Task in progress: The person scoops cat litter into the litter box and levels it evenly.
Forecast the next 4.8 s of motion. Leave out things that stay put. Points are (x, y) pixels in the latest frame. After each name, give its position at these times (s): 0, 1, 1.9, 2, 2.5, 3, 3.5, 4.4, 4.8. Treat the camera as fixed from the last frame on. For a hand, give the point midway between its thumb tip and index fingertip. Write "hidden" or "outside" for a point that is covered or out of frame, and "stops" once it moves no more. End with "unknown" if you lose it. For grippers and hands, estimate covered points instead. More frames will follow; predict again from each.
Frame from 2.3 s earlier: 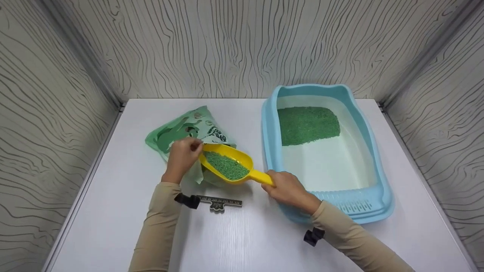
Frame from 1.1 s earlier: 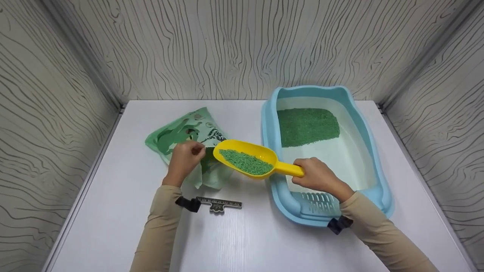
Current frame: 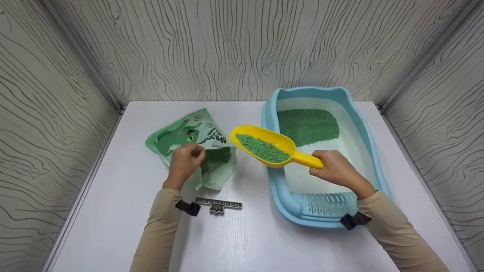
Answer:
yellow plastic scoop: (271, 149) (318, 136) (316, 151) (316, 150) (311, 157) (306, 158) (304, 158) (307, 155) (312, 155)
right hand: (318, 174) (361, 167) (357, 176) (357, 175) (348, 178) (340, 176) (333, 175) (338, 169) (345, 170)

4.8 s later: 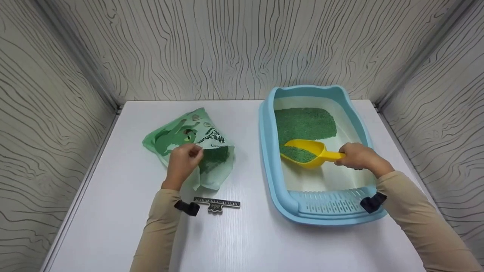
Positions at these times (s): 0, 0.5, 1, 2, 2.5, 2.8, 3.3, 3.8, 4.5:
yellow plastic scoop: (309, 154) (319, 153) (330, 153) (346, 153) (350, 149) (348, 149) (344, 149) (332, 149) (326, 149)
right hand: (342, 169) (351, 168) (361, 167) (369, 163) (370, 163) (370, 164) (367, 165) (356, 168) (352, 170)

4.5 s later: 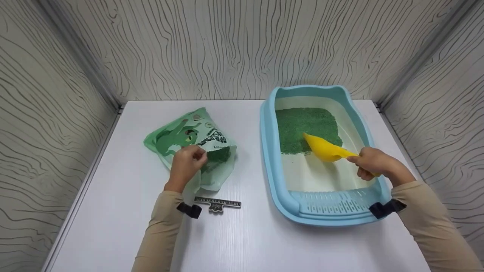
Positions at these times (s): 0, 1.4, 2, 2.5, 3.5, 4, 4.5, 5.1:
yellow plastic scoop: (327, 150) (314, 130) (302, 126) (287, 129) (263, 152) (256, 166) (252, 170) (246, 170)
right hand: (354, 170) (346, 159) (337, 157) (326, 160) (305, 175) (299, 185) (291, 187) (280, 187)

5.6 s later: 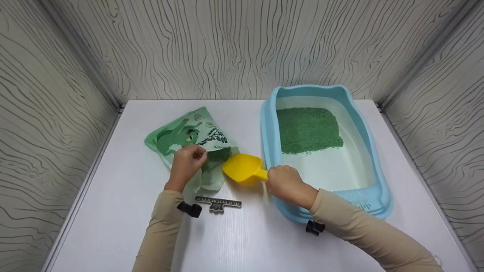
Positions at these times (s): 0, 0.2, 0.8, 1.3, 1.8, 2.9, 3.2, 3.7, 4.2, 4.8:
yellow plastic scoop: (246, 169) (246, 170) (242, 169) (239, 168) (232, 163) (231, 169) (230, 168) (230, 168) (226, 168) (223, 172)
right hand: (277, 190) (276, 190) (269, 192) (263, 191) (254, 188) (257, 200) (257, 200) (257, 198) stops

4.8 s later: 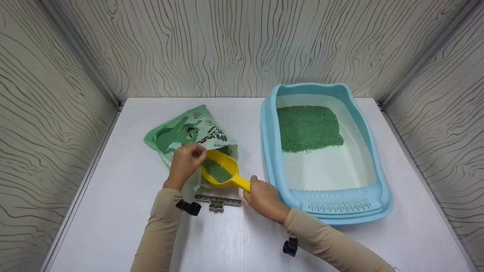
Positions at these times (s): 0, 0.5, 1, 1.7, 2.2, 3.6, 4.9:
yellow plastic scoop: (223, 171) (225, 168) (227, 167) (235, 164) (241, 163) (294, 134) (329, 143)
left hand: (211, 158) (211, 158) (210, 158) (210, 158) (211, 158) (179, 171) (183, 178)
right hand: (253, 195) (259, 190) (265, 183) (280, 176) (288, 176) (340, 157) (374, 169)

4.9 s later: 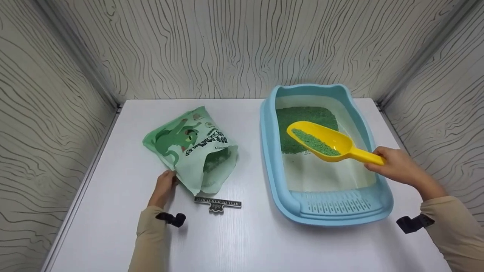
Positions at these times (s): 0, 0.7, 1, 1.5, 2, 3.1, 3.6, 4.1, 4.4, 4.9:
yellow plastic scoop: (329, 144) (320, 153) (316, 156) (312, 157) (310, 155) (313, 150) (315, 151) (316, 150) (321, 145) (324, 136)
right hand: (373, 170) (362, 174) (356, 174) (349, 171) (345, 166) (349, 161) (353, 162) (357, 163) (366, 160) (372, 155)

